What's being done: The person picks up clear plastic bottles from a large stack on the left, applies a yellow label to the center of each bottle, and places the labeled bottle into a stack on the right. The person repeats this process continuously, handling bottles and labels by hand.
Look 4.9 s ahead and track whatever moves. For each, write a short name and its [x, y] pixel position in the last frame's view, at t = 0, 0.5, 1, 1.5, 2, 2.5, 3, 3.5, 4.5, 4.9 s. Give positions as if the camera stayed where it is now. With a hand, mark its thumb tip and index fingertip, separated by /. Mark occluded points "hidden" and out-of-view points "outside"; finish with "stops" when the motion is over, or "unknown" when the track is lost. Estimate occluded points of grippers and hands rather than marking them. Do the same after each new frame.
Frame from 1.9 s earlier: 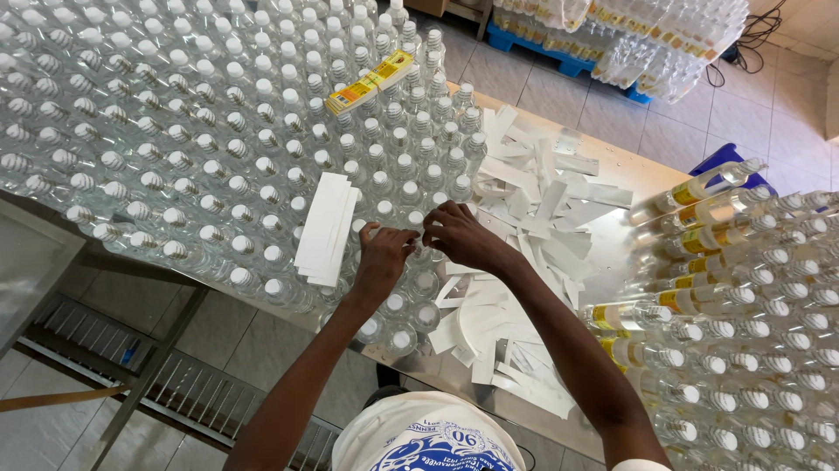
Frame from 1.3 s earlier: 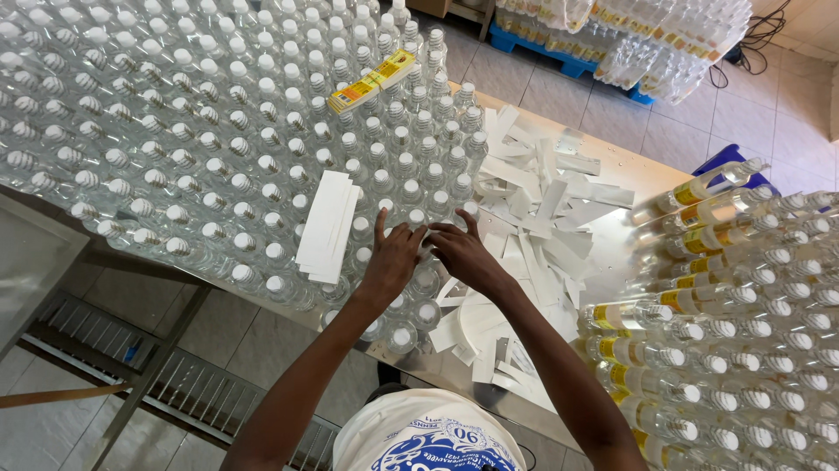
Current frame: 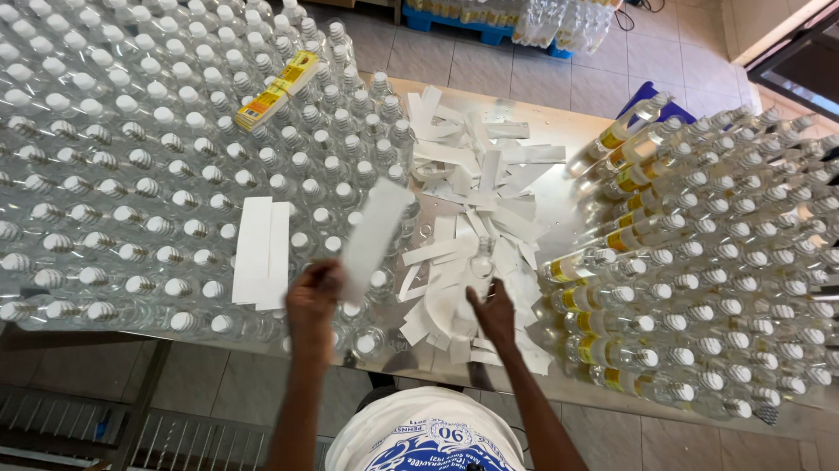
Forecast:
clear plastic bottle with white cap: [481, 270] [507, 271] stops
yellow label with white back: [372, 239] [467, 271] [494, 288] [509, 304] [515, 318] [522, 288] [505, 306] [503, 303] [512, 313] [509, 311]
white backing paper strip: [372, 239] [468, 271] [495, 288] [511, 304] [516, 318] [523, 288] [507, 306] [505, 303] [515, 313] [513, 311]
left hand: [339, 272]/[337, 264] [438, 282]/[433, 266] [486, 293]/[470, 263] [505, 290]/[497, 270] [510, 308]/[492, 275] [497, 301]/[494, 293] [505, 298]/[507, 297] [499, 292]/[498, 287] [511, 307]/[511, 304] [507, 310]/[507, 307]
right hand: [465, 289]/[489, 282] [499, 281]/[515, 262] [488, 302]/[501, 277] [503, 302]/[511, 286] [535, 291]/[534, 284] [528, 308]/[545, 290] [507, 311]/[516, 286] [514, 299]/[512, 278] [520, 303]/[514, 296] [523, 307]/[520, 308]

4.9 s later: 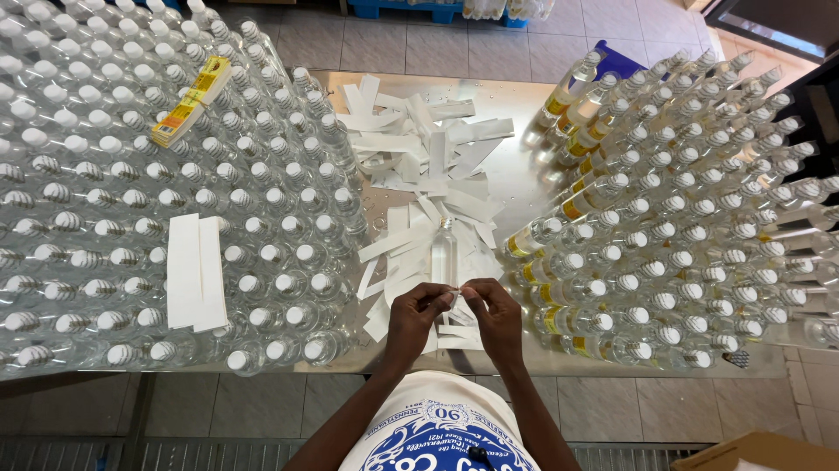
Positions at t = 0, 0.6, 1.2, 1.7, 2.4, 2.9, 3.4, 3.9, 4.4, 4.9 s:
yellow label with white back: [455, 296] [451, 289] [445, 291] [444, 291] [524, 257] [426, 283] [442, 293] [469, 268] [445, 286] [446, 288]
white backing paper strip: [455, 296] [451, 289] [445, 291] [440, 292] [378, 254] [374, 241] stops
left hand: [452, 296]/[453, 292] [431, 278]/[434, 275] [433, 275]/[426, 258] [441, 284]/[454, 270] [356, 289]/[364, 289] [422, 279]/[429, 279] [441, 293]/[423, 247] [404, 301]/[412, 285] [443, 287]/[433, 292] [440, 288]/[431, 295]
right hand: [465, 290]/[464, 291] [473, 294]/[469, 297] [460, 284]/[457, 281] [451, 296]/[445, 291] [523, 271]/[520, 263] [478, 312]/[467, 310] [500, 300]/[490, 284] [483, 274]/[481, 274] [457, 286]/[462, 292] [461, 285]/[467, 283]

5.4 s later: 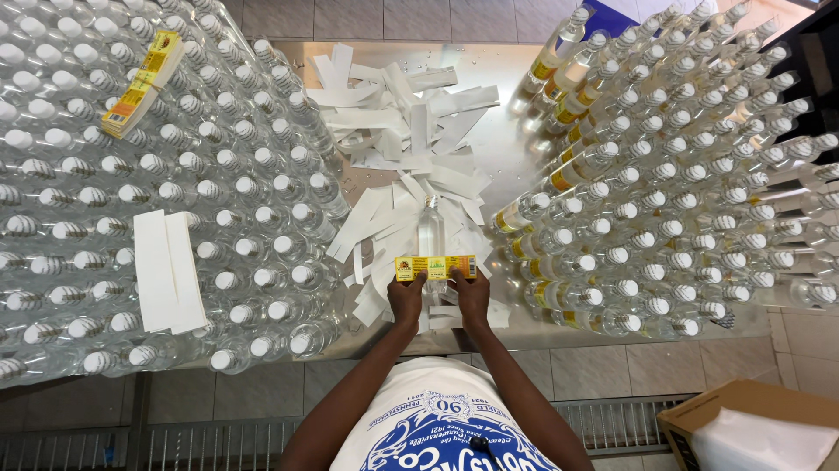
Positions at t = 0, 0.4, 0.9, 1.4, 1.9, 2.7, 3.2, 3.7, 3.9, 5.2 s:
clear plastic bottle with white cap: [431, 241] [433, 239] [439, 218] [444, 204] [479, 254] [501, 294] [526, 284] [530, 271] stops
clear plastic bottle with white cap: [309, 277] [309, 277] [309, 277] [309, 277] [309, 277] [309, 277] [309, 277] [309, 277] [309, 277] [419, 273]
yellow label with white back: [435, 268] [432, 267] [433, 258] [429, 250] [438, 265] [481, 304] [508, 284] [514, 274] stops
yellow label with white back: hidden hidden hidden hidden hidden hidden hidden [159, 264] [159, 265] [389, 248]
white backing paper strip: hidden hidden hidden hidden hidden hidden hidden [159, 264] [159, 265] [389, 248]
left hand: [428, 270]/[420, 276] [430, 269]/[422, 274] [433, 261]/[420, 243] [422, 262]/[400, 219] [446, 288]/[414, 227] [463, 290]/[477, 284] [434, 327]/[446, 309] [164, 286]/[129, 282] [160, 288]/[126, 281] [373, 270]/[362, 253]
right hand: [449, 265]/[454, 263] [447, 266]/[450, 269] [453, 262]/[474, 241] [456, 257]/[503, 227] [431, 286]/[460, 246] [471, 311]/[503, 290] [506, 285]/[547, 285] [382, 304]/[371, 291] [343, 305]/[334, 270] [442, 257]/[439, 247]

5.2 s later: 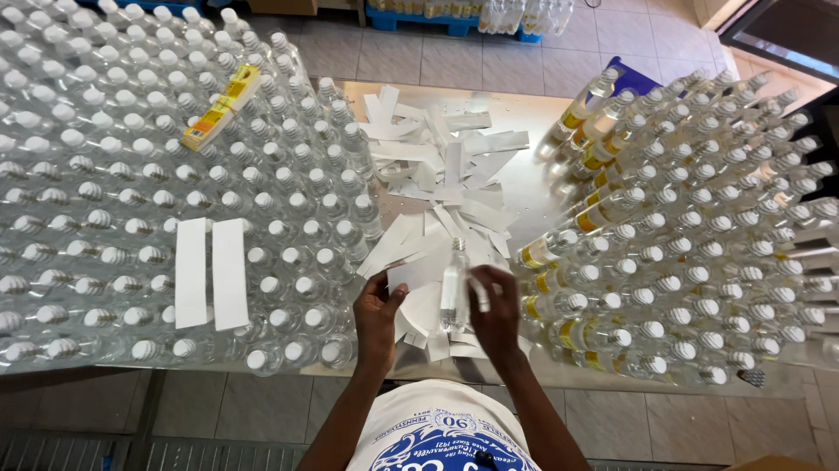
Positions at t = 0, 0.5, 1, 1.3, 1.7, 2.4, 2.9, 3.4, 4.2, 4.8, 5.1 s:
clear plastic bottle with white cap: [455, 285] [478, 273] stops
yellow label with white back: [419, 268] [438, 287] [464, 283] [475, 272] [469, 279] [462, 308] [450, 294] [451, 300] [459, 308] [499, 273] [520, 276]
white backing paper strip: [419, 268] [438, 287] [464, 283] [475, 272] [469, 279] [459, 305] [450, 295] [451, 298] [452, 297] [407, 284] [389, 267]
left hand: [403, 287]/[394, 270] [431, 286]/[431, 275] [452, 300]/[434, 270] [438, 296]/[430, 287] [427, 287]/[427, 283] [454, 297]/[452, 289] [414, 273]/[416, 263] [448, 282]/[445, 268] [444, 288]/[464, 273] [367, 284]/[379, 284] [361, 285]/[370, 297]
right hand: [471, 279]/[469, 270] [436, 295]/[439, 274] [479, 277]/[481, 270] [508, 278]/[512, 275] [503, 289]/[563, 287] [467, 295]/[460, 288] [481, 310]/[481, 312] [466, 294]/[462, 291] [466, 296]/[457, 291] [543, 280]/[537, 273] [521, 275]/[515, 267]

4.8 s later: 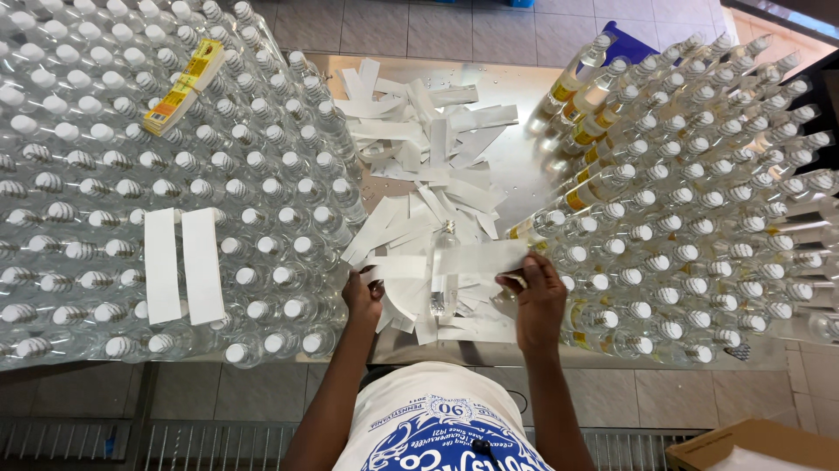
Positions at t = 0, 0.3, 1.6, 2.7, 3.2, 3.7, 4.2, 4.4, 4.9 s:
clear plastic bottle with white cap: [444, 270] [444, 270] [444, 270] [444, 270] [444, 270] [444, 270] [469, 252] [473, 239] [460, 257]
yellow label with white back: [485, 258] [506, 260] [445, 298] [446, 292] [446, 294] [445, 292] [451, 289] [452, 283] [434, 283]
white backing paper strip: [395, 268] [374, 252] stops
left hand: [354, 270]/[366, 269] [345, 272]/[356, 283] [445, 286]/[451, 268] [441, 296]/[430, 300] [440, 297]/[429, 300] [439, 297]/[423, 298] [444, 296]/[428, 280] [450, 302]/[435, 254] [444, 308]/[414, 253]
right hand: [529, 264]/[523, 257] [507, 260]/[500, 252] [457, 284]/[464, 293] [455, 292]/[462, 300] [454, 292]/[460, 299] [455, 293]/[459, 300] [461, 293]/[475, 284] [464, 292]/[482, 264] [424, 306]/[449, 266]

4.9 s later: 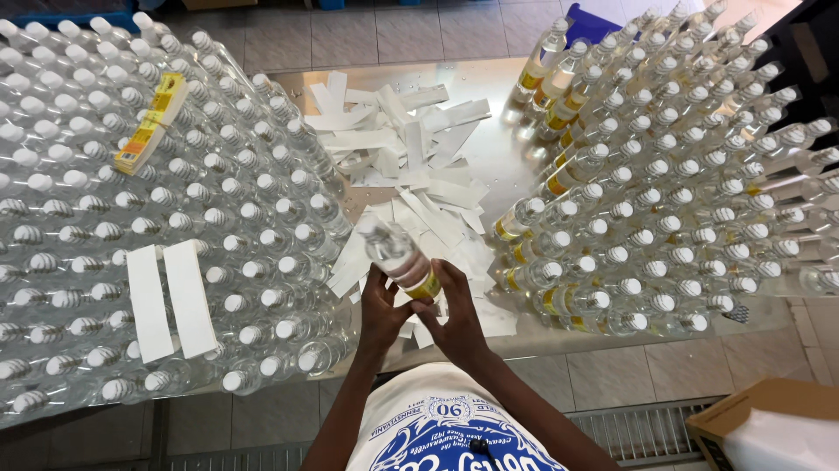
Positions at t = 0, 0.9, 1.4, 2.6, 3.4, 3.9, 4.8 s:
clear plastic bottle with white cap: [400, 259] [457, 257] [450, 253] [454, 244] [462, 251] [470, 258] [503, 300]
yellow label with white back: [421, 283] [446, 288] [439, 287] [440, 281] [442, 287] [449, 289] [468, 303]
left hand: [433, 306]/[398, 255] [421, 280]/[420, 280] [406, 279]/[410, 281] [408, 283]/[412, 285] [411, 274]/[414, 275] [430, 272]/[431, 267] [477, 322]/[461, 280]
right hand: [414, 306]/[433, 264] [436, 307]/[447, 269] [439, 293]/[441, 266] [434, 287]/[450, 257] [447, 290]/[452, 266] [458, 295]/[449, 258] [464, 331]/[469, 274]

